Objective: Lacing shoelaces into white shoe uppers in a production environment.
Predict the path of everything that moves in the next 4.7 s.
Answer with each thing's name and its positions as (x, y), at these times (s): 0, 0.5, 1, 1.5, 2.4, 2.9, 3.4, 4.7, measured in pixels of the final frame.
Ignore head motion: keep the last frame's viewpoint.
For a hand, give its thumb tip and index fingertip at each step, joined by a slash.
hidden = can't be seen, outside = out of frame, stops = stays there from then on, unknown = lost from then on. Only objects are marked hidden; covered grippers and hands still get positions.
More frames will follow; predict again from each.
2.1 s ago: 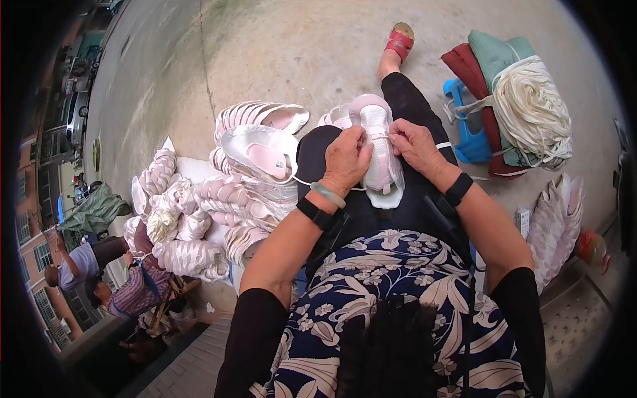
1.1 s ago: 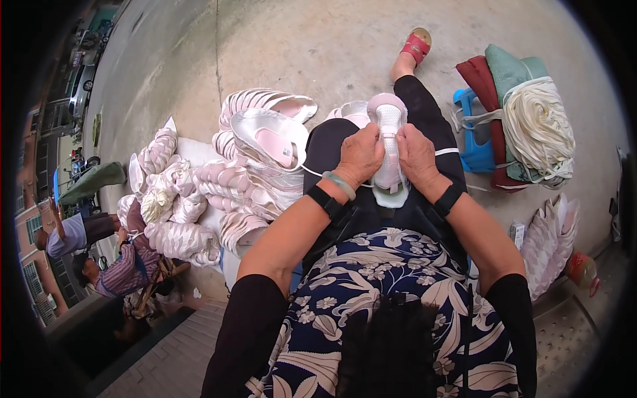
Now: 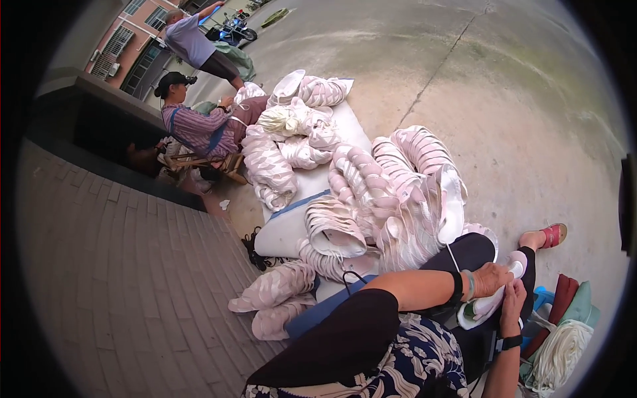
white flat shoelace: (511, 275) (514, 277) (502, 281) (504, 284) (529, 320) (504, 287) (516, 306) (507, 284)
left hand: (503, 282)/(507, 279) (507, 285)/(508, 280) (444, 205)/(438, 209) (489, 277)/(493, 274) (365, 92)/(366, 89) (327, 32)/(327, 29) (345, 8)/(338, 12) (487, 297)/(492, 295)
right hand: (511, 280)/(507, 288) (509, 286)/(507, 291) (506, 305)/(512, 297) (507, 305)/(511, 308) unknown

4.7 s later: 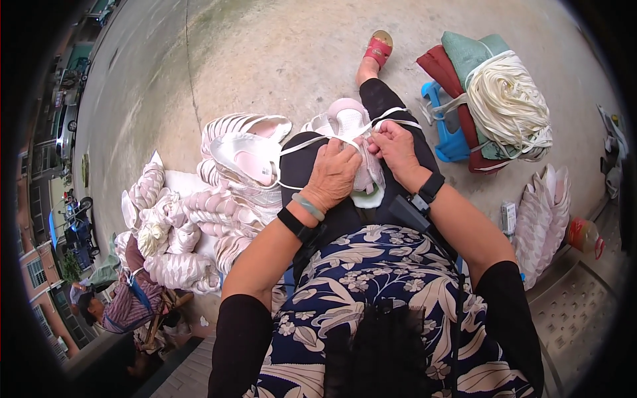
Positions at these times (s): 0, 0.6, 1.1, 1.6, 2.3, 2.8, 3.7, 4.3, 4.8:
white flat shoelace: (358, 135) (356, 137) (351, 138) (353, 139) (351, 132) (346, 132) (343, 133) (334, 136) (342, 139)
left hand: (354, 166)/(357, 159) (351, 165)/(354, 159) (331, 138)/(332, 144) (336, 140)/(338, 149) (346, 133)/(341, 133) (347, 153)/(335, 137) (341, 151)/(334, 137) (335, 155)/(330, 148) (332, 152)/(332, 149)
right hand: (372, 134)/(373, 137) (364, 137)/(365, 135) (367, 136)/(373, 139) (366, 156)/(359, 148) (363, 153)/(352, 136) (362, 153)/(352, 137) (355, 153)/(343, 137) (346, 148)/(341, 138) (345, 153)/(346, 148)

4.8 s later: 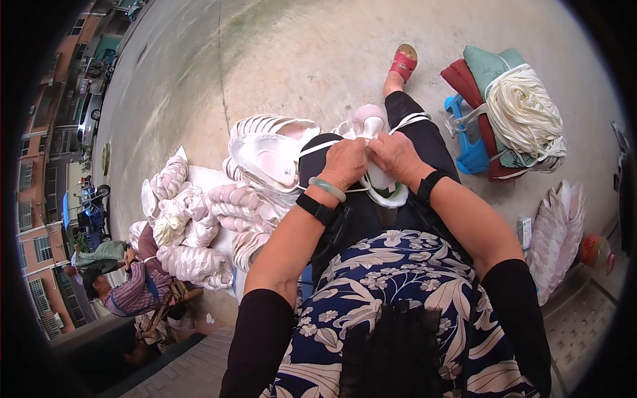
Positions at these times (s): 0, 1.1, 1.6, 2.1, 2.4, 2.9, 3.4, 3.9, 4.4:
white flat shoelace: (370, 140) (379, 141) (398, 157) (379, 142) (380, 141) (378, 141) (381, 145) (381, 148) (379, 143)
left hand: (360, 151)/(360, 149) (363, 151)/(367, 141) (369, 161)/(366, 147) (360, 140)/(364, 131) (359, 144)/(362, 140) (355, 131)/(355, 127) (370, 143)/(366, 134) (371, 151)/(369, 135) (367, 150)/(363, 137)
right hand: (372, 154)/(373, 148) (384, 168)/(392, 169) (510, 244)/(514, 248) (407, 169)/(406, 159) (391, 167)/(396, 161) (398, 175)/(404, 175) (440, 194)/(441, 189) (448, 217)/(438, 204) (407, 168)/(419, 139)

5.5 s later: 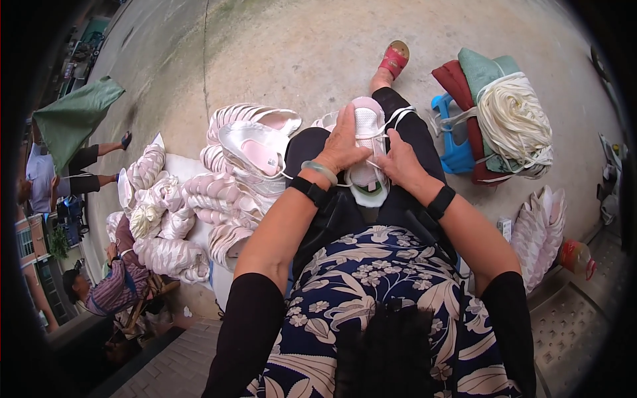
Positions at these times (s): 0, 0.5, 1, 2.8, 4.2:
white and pink shoe upper: (368, 151) (366, 151) (368, 151) (367, 152) (355, 154)
white flat shoelace: (372, 137) (373, 134) (378, 133) (352, 150) (335, 154)
left hand: (365, 151)/(348, 105) (368, 144)/(346, 103) (372, 143)/(352, 104) (176, 207)/(183, 201) (144, 279)/(151, 282)
right hand: (373, 159)/(388, 131) (373, 162)/(387, 138) (381, 156)/(387, 143) (389, 128)/(385, 120) (373, 171)/(378, 163)

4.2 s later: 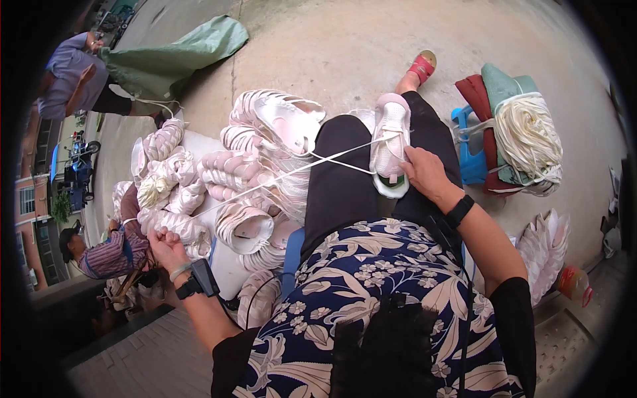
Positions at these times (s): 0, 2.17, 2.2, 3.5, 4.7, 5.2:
white and pink shoe upper: (390, 145) (410, 144) (410, 144) (410, 144) (397, 156) (400, 143)
white flat shoelace: (368, 145) (407, 133) (408, 134) (486, 99) (416, 159) (420, 164)
left hand: (151, 227)/(158, 232) (411, 135)/(408, 121) (411, 135)/(408, 121) (456, 145)/(462, 120) (455, 206)/(437, 208) (462, 217)/(453, 214)
right hand: (405, 164)/(410, 158) (422, 141)/(409, 136) (421, 141)/(408, 136) (554, 51)/(533, 41) (393, 119)/(406, 113) (425, 136)/(423, 144)

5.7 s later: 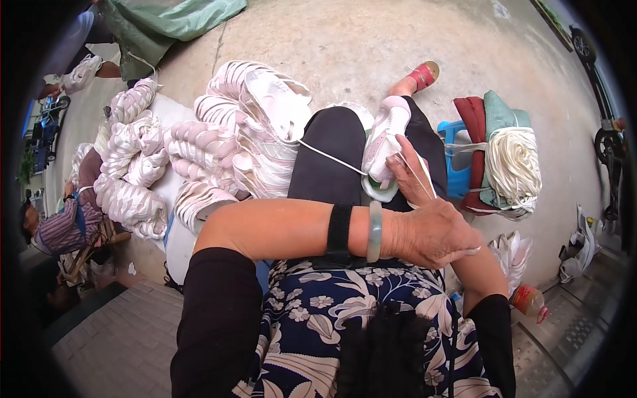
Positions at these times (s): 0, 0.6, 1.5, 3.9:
white flat shoelace: (418, 179) (427, 186) (399, 145) (383, 140)
left hand: (464, 253)/(462, 246) (430, 257)/(425, 254) (277, 120)/(275, 126) (276, 79)/(265, 89)
right hand: (389, 159)/(395, 138) (429, 200)/(425, 200) (458, 202)/(465, 206) (513, 175)/(513, 180)

